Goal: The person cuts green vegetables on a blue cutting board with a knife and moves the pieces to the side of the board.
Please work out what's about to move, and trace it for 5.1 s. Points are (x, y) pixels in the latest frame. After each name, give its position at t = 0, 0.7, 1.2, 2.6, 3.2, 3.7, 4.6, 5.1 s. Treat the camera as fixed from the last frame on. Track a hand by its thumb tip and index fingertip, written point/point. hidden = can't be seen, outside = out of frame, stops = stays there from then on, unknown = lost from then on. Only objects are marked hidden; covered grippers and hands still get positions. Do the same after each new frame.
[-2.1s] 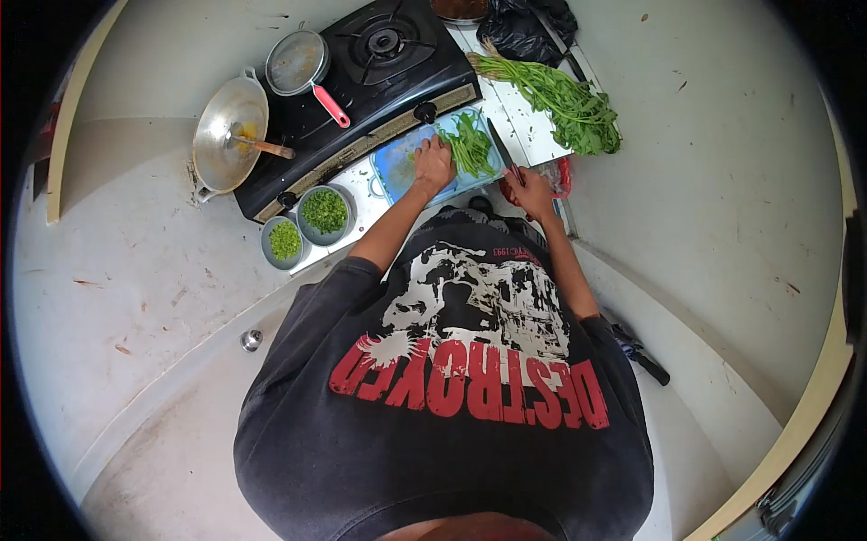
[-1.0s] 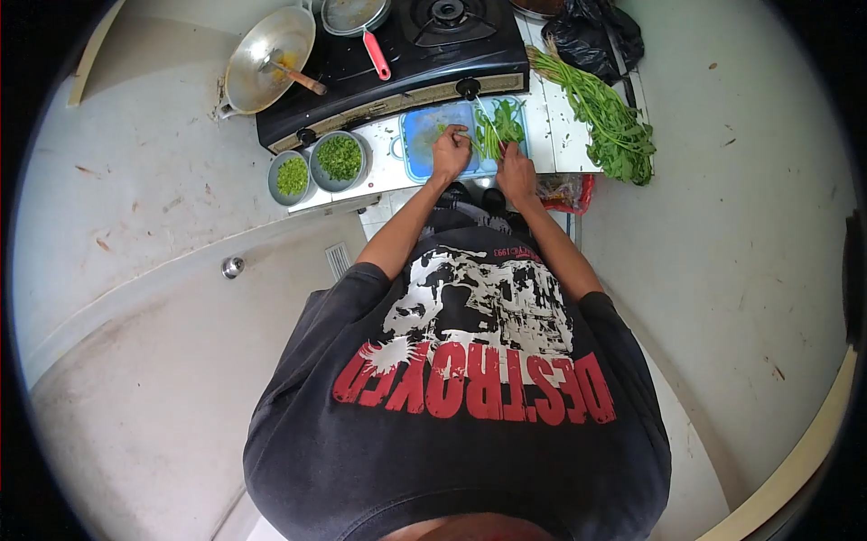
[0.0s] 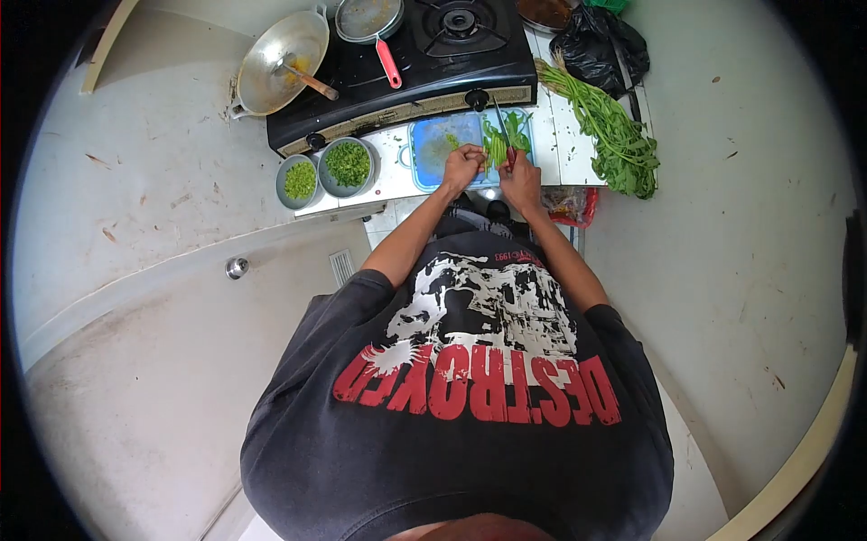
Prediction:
red-handled kitchen knife: (505, 134) (495, 136) (488, 136) (470, 145) (456, 168) (452, 166) (442, 162) (450, 170)
small bunch of green stems: (478, 158) (469, 159) (434, 157) (431, 151) (429, 157) stops
left hand: (483, 156)/(484, 152) (472, 151)/(473, 147) (432, 158)/(432, 154) stops
right hand: (503, 167)/(512, 160) (491, 164)/(501, 161) (485, 157)/(491, 163) (468, 164)/(475, 171) (461, 183)/(474, 183) (460, 186)/(473, 187) (445, 177)/(459, 178) (457, 190)/(472, 191)

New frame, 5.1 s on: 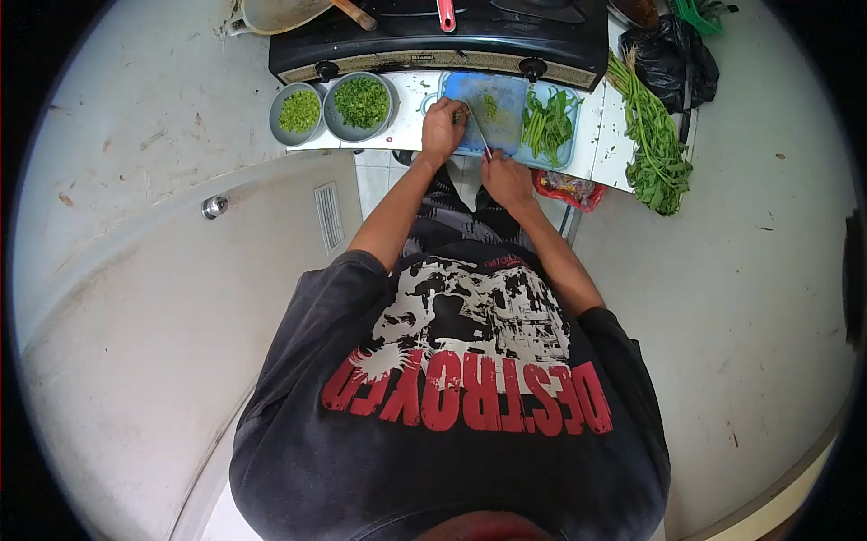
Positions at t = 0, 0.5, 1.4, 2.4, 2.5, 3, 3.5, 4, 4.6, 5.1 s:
right hand: (484, 160)/(499, 164) (474, 143)/(487, 148) (487, 159)/(499, 163) (480, 155)/(493, 157) (479, 152)/(492, 155) (484, 156)/(497, 158) (472, 142)/(485, 145) (478, 152)/(491, 155) stops

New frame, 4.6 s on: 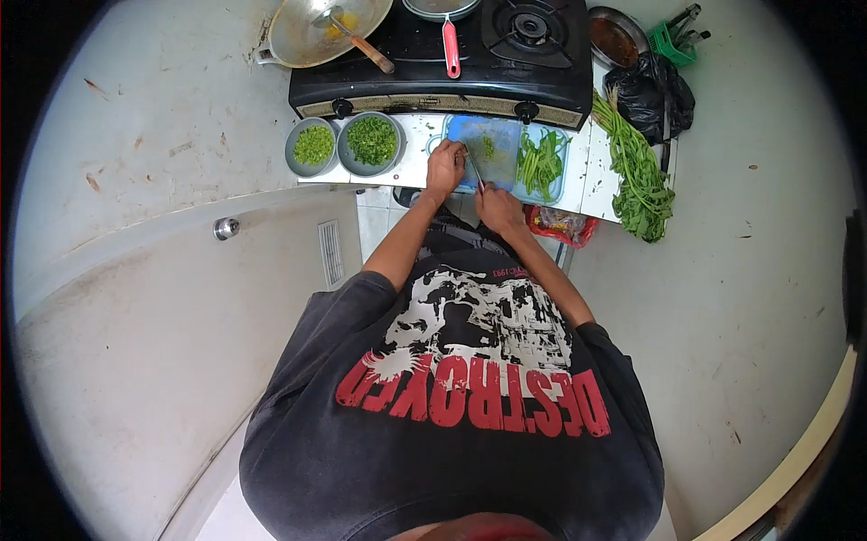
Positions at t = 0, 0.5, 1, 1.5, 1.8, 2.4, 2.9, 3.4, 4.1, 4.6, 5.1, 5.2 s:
right hand: (478, 192)/(490, 194) (475, 189)/(487, 192) (470, 185)/(483, 188) (472, 183)/(483, 186) (474, 188)/(485, 191) (469, 182)/(481, 186) (473, 189)/(485, 193) (477, 190)/(489, 195) (473, 191)/(484, 195) (479, 193)/(490, 196) (467, 178)/(479, 181) (467, 177)/(479, 180)

